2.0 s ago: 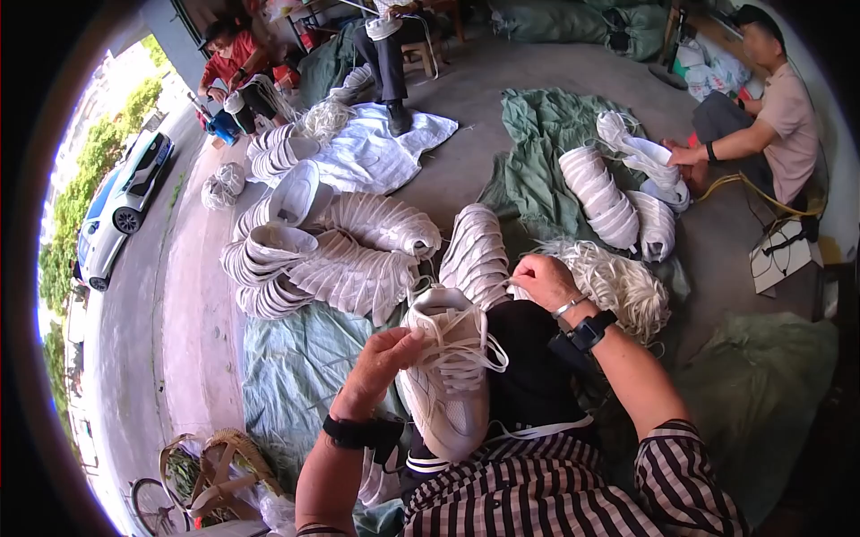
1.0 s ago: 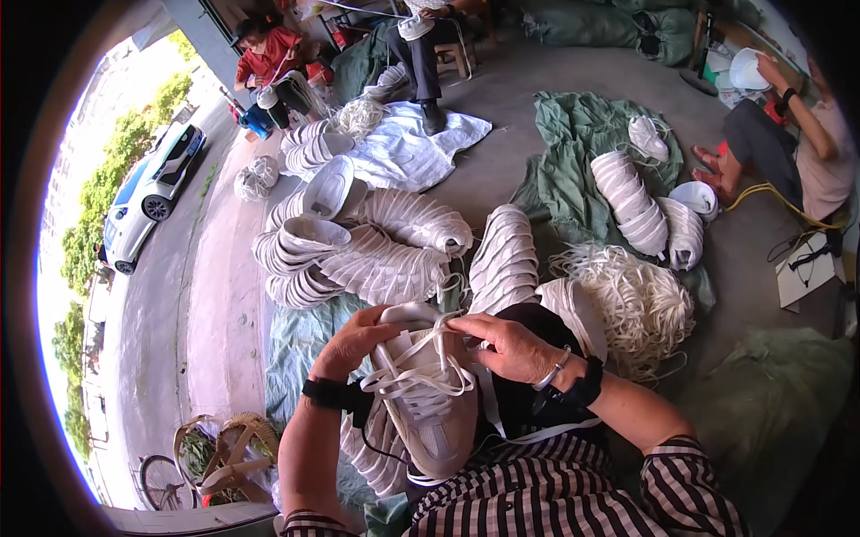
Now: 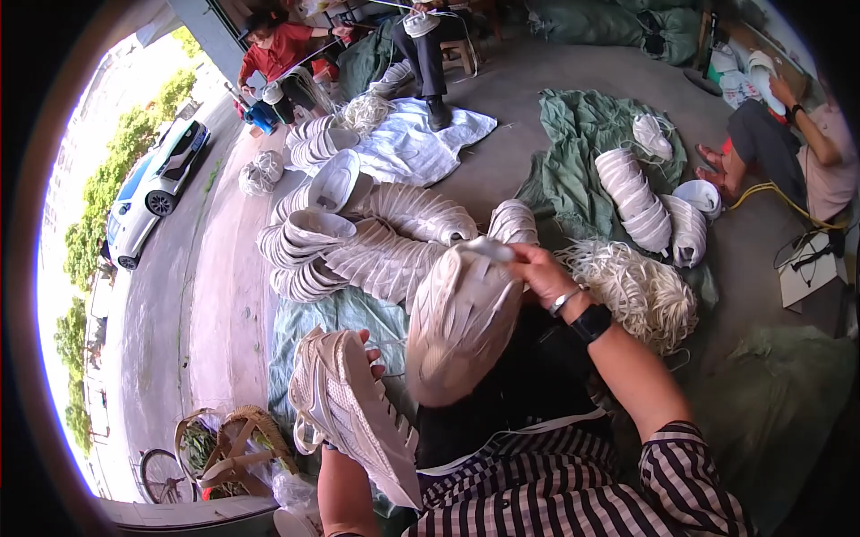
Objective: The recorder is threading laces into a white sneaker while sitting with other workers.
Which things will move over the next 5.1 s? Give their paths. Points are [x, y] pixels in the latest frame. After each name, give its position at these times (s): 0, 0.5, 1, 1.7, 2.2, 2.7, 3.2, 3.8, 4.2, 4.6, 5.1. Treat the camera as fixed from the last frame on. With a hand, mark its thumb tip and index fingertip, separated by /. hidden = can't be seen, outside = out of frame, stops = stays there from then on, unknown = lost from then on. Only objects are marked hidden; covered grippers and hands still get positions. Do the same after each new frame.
white sneaker with finished lacing: [356, 413] [433, 419] hidden hidden hidden hidden hidden hidden hidden hidden hidden
white sneaker with open eyelets: [461, 322] [470, 354] [468, 373] [488, 373] [493, 362] [479, 357] [476, 352] stops
flat white shoelace: [540, 428] [540, 428] [540, 428] [540, 428] [540, 428] [540, 428] [517, 462] [536, 475] [550, 469] [556, 470] outside
left hand: [318, 363]/[345, 335] [427, 320]/[441, 317] [454, 352]/[425, 296] [492, 350]/[468, 296] [496, 362]/[462, 300] [467, 432]/[484, 399] [511, 448]/[522, 431] [523, 447]/[535, 420] [527, 443]/[535, 423] [544, 442]/[549, 425] [548, 469]/[557, 463]
right hand: [496, 268]/[486, 256] [485, 278]/[470, 262] [467, 296]/[459, 297] [499, 305]/[485, 300] [498, 331]/[497, 328] [541, 433]/[541, 427] [555, 437]/[555, 435] [551, 437]/[543, 430] [561, 450]/[560, 440] [553, 434]/[559, 426] [576, 451]/[568, 426]

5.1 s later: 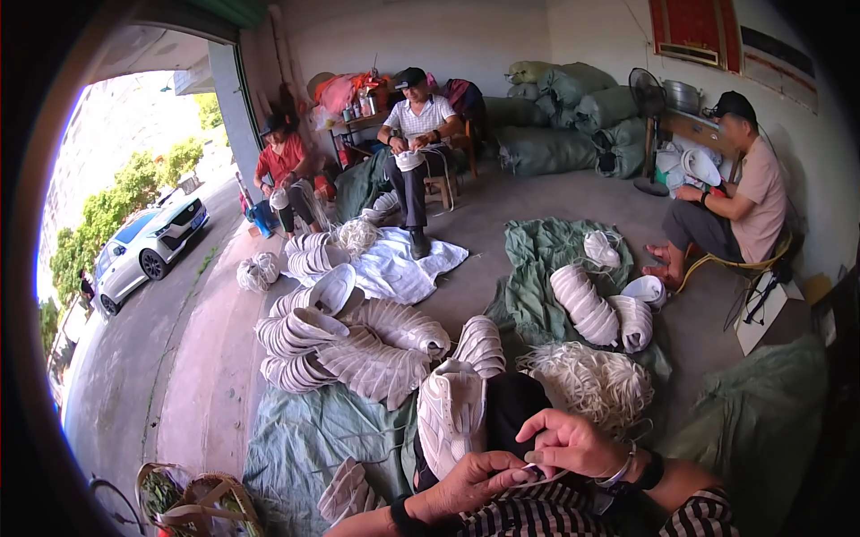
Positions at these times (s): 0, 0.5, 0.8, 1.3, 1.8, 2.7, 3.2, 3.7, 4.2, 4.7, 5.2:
flat white shoelace: [532, 473] [555, 402] [496, 424] [521, 460] [528, 463] [509, 451] [478, 432] [468, 426] [473, 419] [466, 420] [482, 399]
left hand: [519, 475]/[528, 477] [397, 457]/[399, 465] [474, 448]/[467, 448] [475, 447]/[467, 448] [454, 409]/[445, 372] [459, 429]/[442, 390] [450, 431]/[443, 394] [444, 435]/[454, 422] [435, 431]/[434, 430] [404, 401]/[411, 422] [159, 413]/[162, 405]
right hand: [538, 450]/[529, 435] [688, 316]/[688, 311] [509, 397]/[499, 386] [485, 451]/[476, 450] [468, 381]/[472, 387] [483, 428]/[481, 424] [478, 430]/[478, 428] [475, 429]/[474, 426] [492, 421]/[489, 417] [484, 442]/[484, 429] [717, 318]/[706, 309]

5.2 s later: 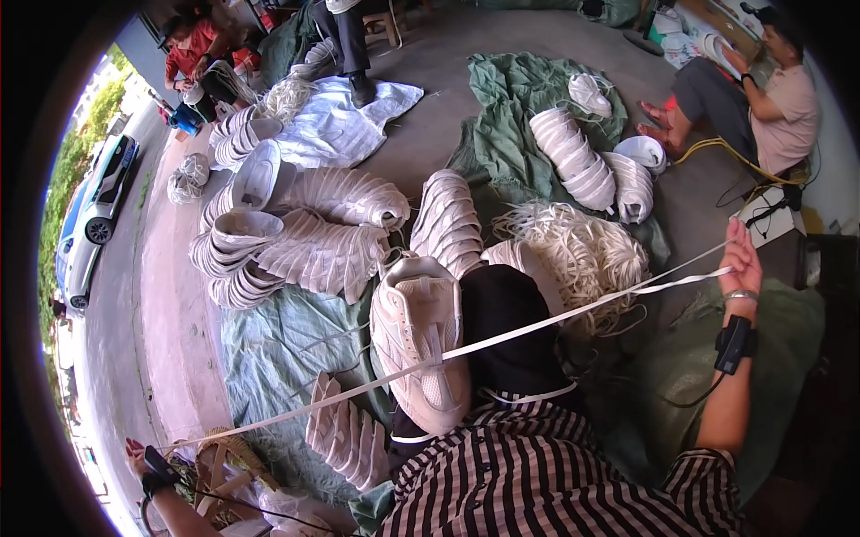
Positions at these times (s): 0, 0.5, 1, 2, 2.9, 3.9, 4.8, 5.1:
white sneaker with open eyelets: [421, 344] [421, 344] [421, 344] [416, 326] [416, 320] [411, 324] [426, 344] [428, 339]
flat white shoelace: [464, 350] [476, 362] [451, 358] [459, 366] [433, 356] [488, 384] [472, 366] [533, 319]
left hand: [139, 425]/[137, 414] [149, 434]/[137, 419] [397, 334]/[406, 338] [449, 357]/[447, 356] [427, 338]/[437, 351] [447, 349]/[438, 353] [434, 328]/[429, 312] [402, 330]/[410, 319]
right hand: [748, 237]/[737, 220] [814, 288]/[812, 283] [479, 333]/[482, 331] [467, 363]/[468, 362] [445, 359]/[453, 352] [443, 358]/[443, 353] [473, 299]/[481, 332] [710, 208]/[707, 216]

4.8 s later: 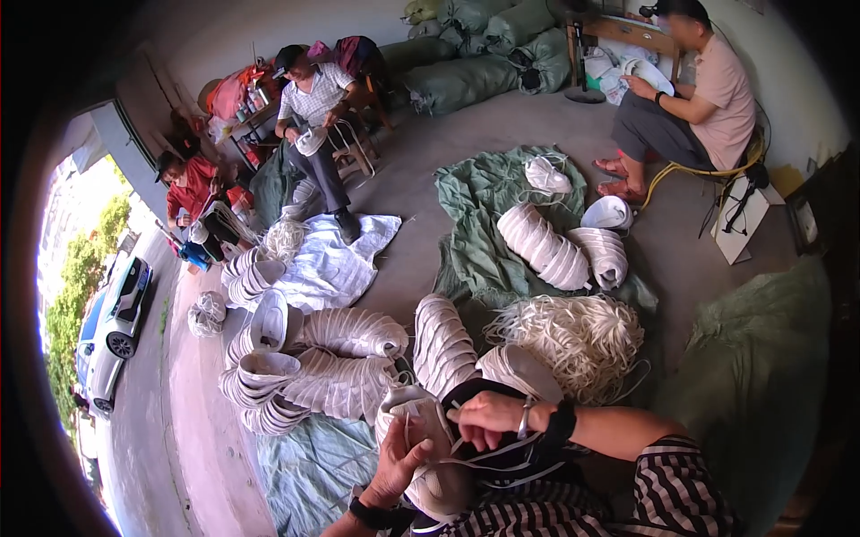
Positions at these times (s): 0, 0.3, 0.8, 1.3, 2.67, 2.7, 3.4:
flat white shoelace: [468, 460] [533, 407] [447, 466] [448, 460] [509, 435] [509, 433] [458, 460]
left hand: [425, 436]/[421, 424] [403, 440]/[408, 431] [419, 474]/[424, 478] [429, 478]/[427, 479] [428, 474]/[415, 457] [427, 475]/[415, 456] [424, 466]/[416, 456]
right hand: [456, 407]/[471, 432] [668, 246]/[666, 257] [467, 462]/[481, 460] [421, 418]/[422, 435] [431, 474]/[431, 471] [431, 472]/[430, 469] [412, 412]/[419, 408]

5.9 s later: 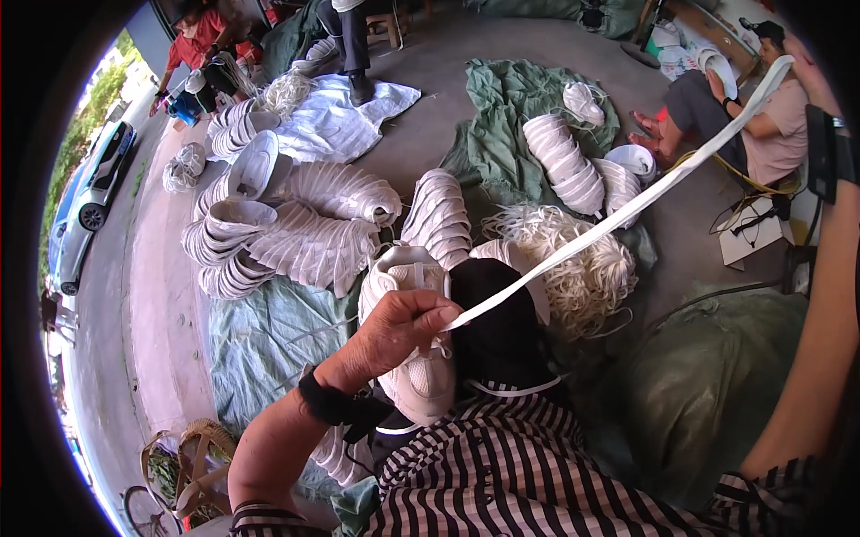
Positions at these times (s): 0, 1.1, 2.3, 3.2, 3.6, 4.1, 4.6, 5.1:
white sneaker with open eyelets: [414, 342] [403, 336] [404, 334] [403, 333] [406, 339] [405, 336] [403, 337] [400, 329]
flat white shoelace: [578, 243] [436, 337] [448, 340] [444, 335] [413, 321] [414, 299] [410, 307] [415, 315]
left hand: [456, 315]/[463, 322] [392, 374]/[394, 365] [413, 363]/[408, 356] [420, 374]/[425, 366] [420, 376]/[424, 367] [400, 376]/[392, 341] [392, 367]/[404, 352] [398, 367]/[404, 358]

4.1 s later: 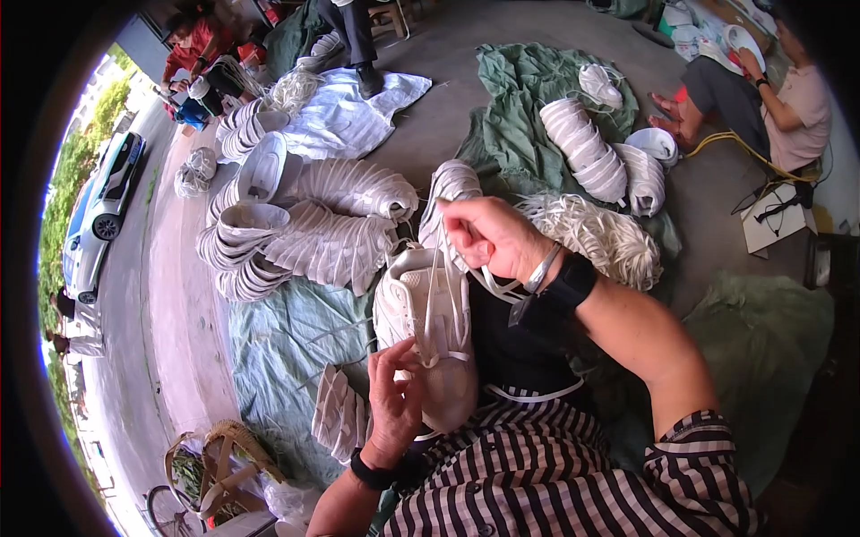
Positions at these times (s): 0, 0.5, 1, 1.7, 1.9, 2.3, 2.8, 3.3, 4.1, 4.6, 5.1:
flat white shoelace: [435, 302] [431, 311] [437, 317] [440, 307] [413, 325] [454, 323] [444, 316] [475, 308] [431, 354] [448, 349] [536, 338]
left hand: [422, 379]/[414, 345] [414, 371]/[426, 356] [420, 370]/[426, 362] [447, 395]/[452, 386] [464, 397]/[466, 390] [440, 359]/[427, 357] [413, 339]/[414, 328] [346, 311]/[359, 322] [135, 430]/[134, 427] [185, 370]/[191, 364] [413, 363]/[412, 362]
right hand: [435, 207]/[452, 231] [424, 288]/[440, 299] [426, 335]/[442, 333] [433, 258]/[470, 284] [380, 257]/[424, 287] [458, 356]/[508, 340] [460, 309]/[469, 282] [548, 273]/[554, 270] [537, 320]/[529, 303] [599, 280]/[595, 302] [802, 266]/[797, 249]

